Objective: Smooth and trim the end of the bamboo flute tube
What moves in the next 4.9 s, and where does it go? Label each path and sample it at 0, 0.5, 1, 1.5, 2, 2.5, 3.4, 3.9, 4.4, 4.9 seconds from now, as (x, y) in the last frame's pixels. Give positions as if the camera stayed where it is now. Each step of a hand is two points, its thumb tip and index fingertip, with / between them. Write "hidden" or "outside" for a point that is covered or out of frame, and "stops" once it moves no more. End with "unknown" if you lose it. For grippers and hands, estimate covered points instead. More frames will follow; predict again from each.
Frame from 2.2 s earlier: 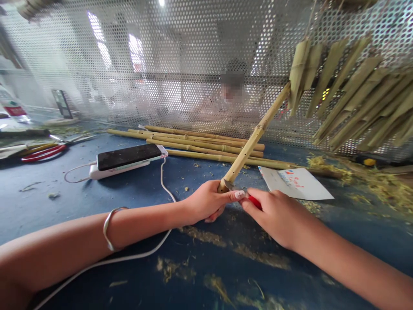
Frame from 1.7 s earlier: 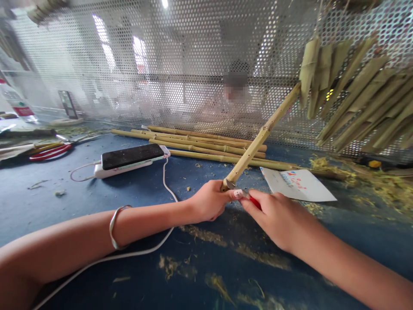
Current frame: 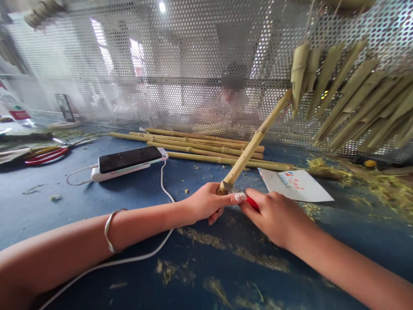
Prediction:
right hand: (242, 201)/(251, 210) (243, 202)/(251, 211) (244, 204)/(252, 211) (244, 202)/(253, 206) (242, 199)/(249, 206) (242, 202)/(249, 211) (241, 199)/(250, 206) (244, 200)/(251, 208) (244, 196)/(251, 201) (242, 200)/(248, 208)

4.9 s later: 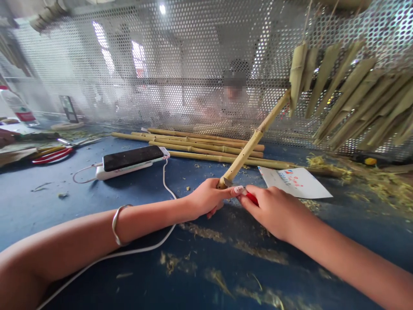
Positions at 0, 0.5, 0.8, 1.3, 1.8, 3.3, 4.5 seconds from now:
bamboo flute tube: (253, 142) (254, 141) (253, 143) (254, 140) (252, 141) (256, 155) (256, 148)
red-handled knife: (251, 198) (250, 196) (250, 197) (251, 194) (255, 188) (248, 204) (250, 201)
left hand: (245, 189)/(226, 197) (243, 184)/(226, 197) (246, 192)/(226, 198) (246, 188)/(226, 194) (237, 176)/(225, 192) (245, 194)/(229, 196) (242, 189)/(226, 201)
right hand: (242, 196)/(248, 204) (241, 193)/(249, 201) (242, 197)/(249, 204) (243, 192)/(249, 202) (242, 187)/(253, 199) (239, 201)/(250, 211) (247, 199)/(258, 205)

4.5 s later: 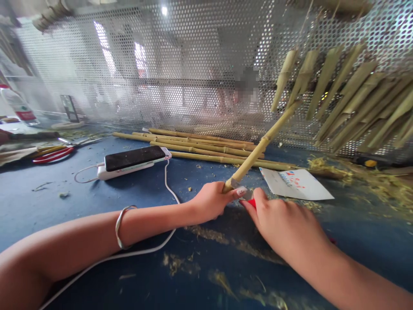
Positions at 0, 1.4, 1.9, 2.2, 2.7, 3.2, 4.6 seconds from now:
bamboo flute tube: (259, 149) (262, 159) (260, 167) (278, 202) (291, 192) (289, 190) (287, 189)
red-handled knife: (252, 202) (258, 191) (339, 188) (337, 199) (330, 209) (324, 209) (315, 207)
left hand: (245, 190)/(228, 201) (241, 179)/(232, 199) (243, 191)/(229, 194) (246, 209)/(235, 217) (236, 201)/(231, 200) (237, 201)/(229, 202) (237, 200)/(228, 202)
right hand: (250, 200)/(261, 206) (253, 191)/(261, 194) (326, 186)/(334, 180) (325, 193)/(313, 194) (320, 205)/(307, 185) (308, 207)/(295, 189) (299, 206)/(286, 189)

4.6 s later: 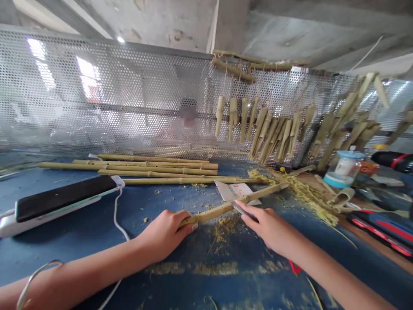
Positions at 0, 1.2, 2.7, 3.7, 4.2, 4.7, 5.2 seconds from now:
bamboo flute tube: (231, 206) (233, 207) (224, 213) (227, 215) (227, 215) (227, 212) (229, 212)
red-handled knife: (252, 217) (255, 216) (234, 233) (236, 234) stops
left hand: (193, 226)/(187, 230) (194, 220)/(185, 224) (196, 222)/(191, 239) (197, 217)/(195, 244) (195, 215)/(197, 241) stops
right hand: (242, 219)/(233, 205) (249, 214)/(242, 201) (236, 225)/(224, 207) (231, 232)/(218, 211) stops

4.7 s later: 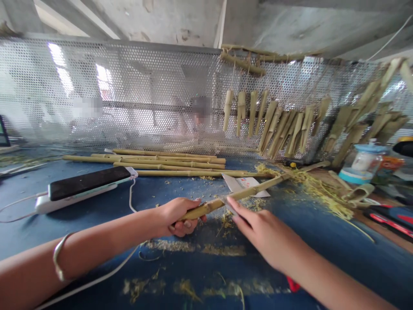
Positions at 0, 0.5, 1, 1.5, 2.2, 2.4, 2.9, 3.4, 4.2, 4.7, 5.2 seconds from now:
red-handled knife: (243, 219) (243, 218) (262, 202) (248, 216) (250, 213) (252, 209) (238, 220) (261, 201) (244, 214) (253, 207) (240, 215)
left hand: (200, 200)/(204, 221) (202, 201)/(205, 220) (207, 211)/(202, 218) (203, 208)/(203, 220) (202, 206)/(202, 218) (202, 206)/(202, 218) (200, 204)/(202, 218) (199, 203)/(199, 215) (204, 209)/(199, 215) (207, 217)/(199, 215) (206, 214)/(200, 214)
right hand: (239, 216)/(228, 196) (237, 216)/(227, 197) (251, 201)/(244, 186) (240, 213)/(230, 198) (242, 211)/(233, 196) (243, 210)/(234, 195) (243, 212)/(230, 195) (254, 202)/(245, 188) (247, 207)/(235, 192) (247, 210)/(237, 195) (243, 213)/(232, 195)

